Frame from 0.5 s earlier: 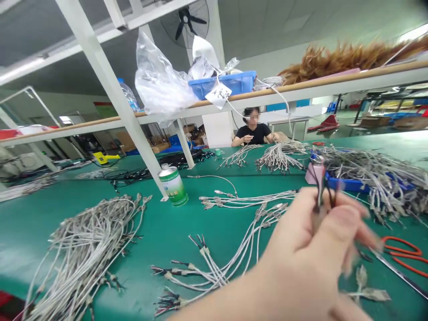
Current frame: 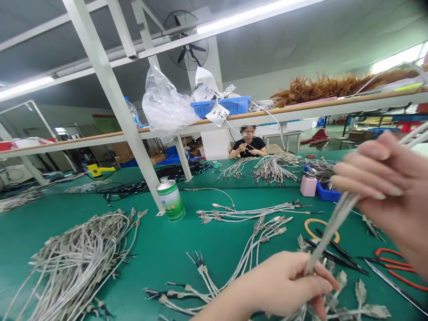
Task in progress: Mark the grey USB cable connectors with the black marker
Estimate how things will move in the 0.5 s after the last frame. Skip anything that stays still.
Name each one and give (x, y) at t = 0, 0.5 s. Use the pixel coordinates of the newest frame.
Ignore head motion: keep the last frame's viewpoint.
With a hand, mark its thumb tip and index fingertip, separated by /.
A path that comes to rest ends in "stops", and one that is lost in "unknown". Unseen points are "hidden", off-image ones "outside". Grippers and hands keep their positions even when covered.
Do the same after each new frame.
bunch of grey USB cables: (342, 210) (285, 184)
left hand: (332, 281)/(334, 282) (239, 185)/(236, 186)
right hand: (365, 142)/(377, 166) (312, 170)/(309, 178)

